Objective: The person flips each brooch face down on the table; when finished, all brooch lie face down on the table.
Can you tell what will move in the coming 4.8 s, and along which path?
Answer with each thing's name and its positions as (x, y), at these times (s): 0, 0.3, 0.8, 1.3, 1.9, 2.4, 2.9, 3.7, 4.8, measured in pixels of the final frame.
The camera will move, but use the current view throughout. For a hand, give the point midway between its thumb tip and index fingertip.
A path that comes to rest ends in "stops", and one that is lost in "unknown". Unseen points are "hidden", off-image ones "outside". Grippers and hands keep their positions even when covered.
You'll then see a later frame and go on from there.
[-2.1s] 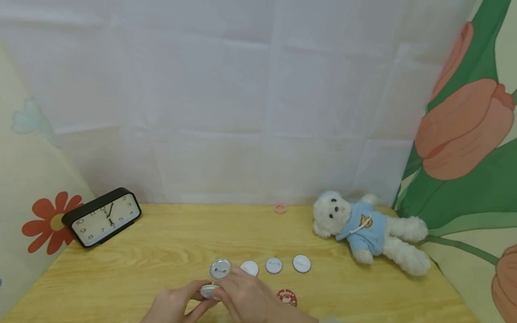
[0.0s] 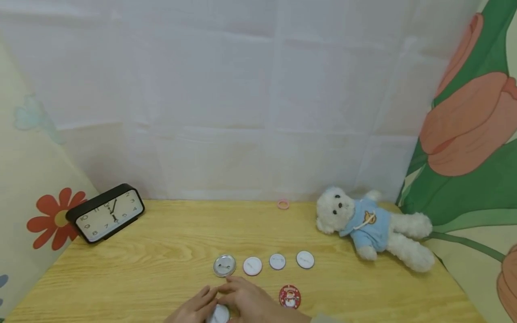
orange round brooch: hidden hidden (257, 306) (257, 306) (263, 306) (262, 297) (260, 270) (257, 260) (257, 269)
left hand: (205, 309) (208, 309) (242, 305) unknown
right hand: (204, 311) (214, 306) (247, 291) (247, 300) (247, 301) (244, 291) (243, 266) (243, 256) (241, 264)

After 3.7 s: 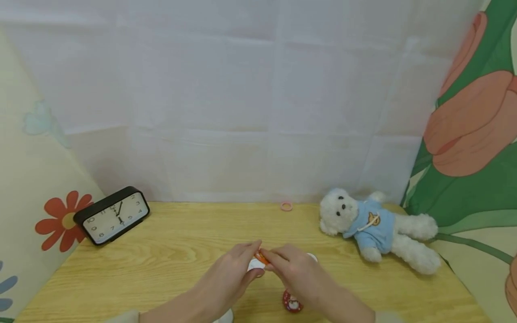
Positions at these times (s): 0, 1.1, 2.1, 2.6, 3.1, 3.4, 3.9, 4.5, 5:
orange round brooch: (259, 261) (260, 270) (255, 313) (255, 315) hidden hidden hidden hidden (256, 319)
red snowman brooch: (292, 301) (292, 301) (292, 301) (292, 301) (292, 301) (295, 296) (296, 301) (297, 279) (294, 265)
left hand: (246, 254) (242, 270) (234, 307) (240, 308) (273, 302) (275, 302) (279, 303) (282, 279) (280, 266)
right hand: (246, 257) (244, 265) (241, 308) (242, 308) (282, 293) (285, 301) (281, 301) (282, 279) (286, 269)

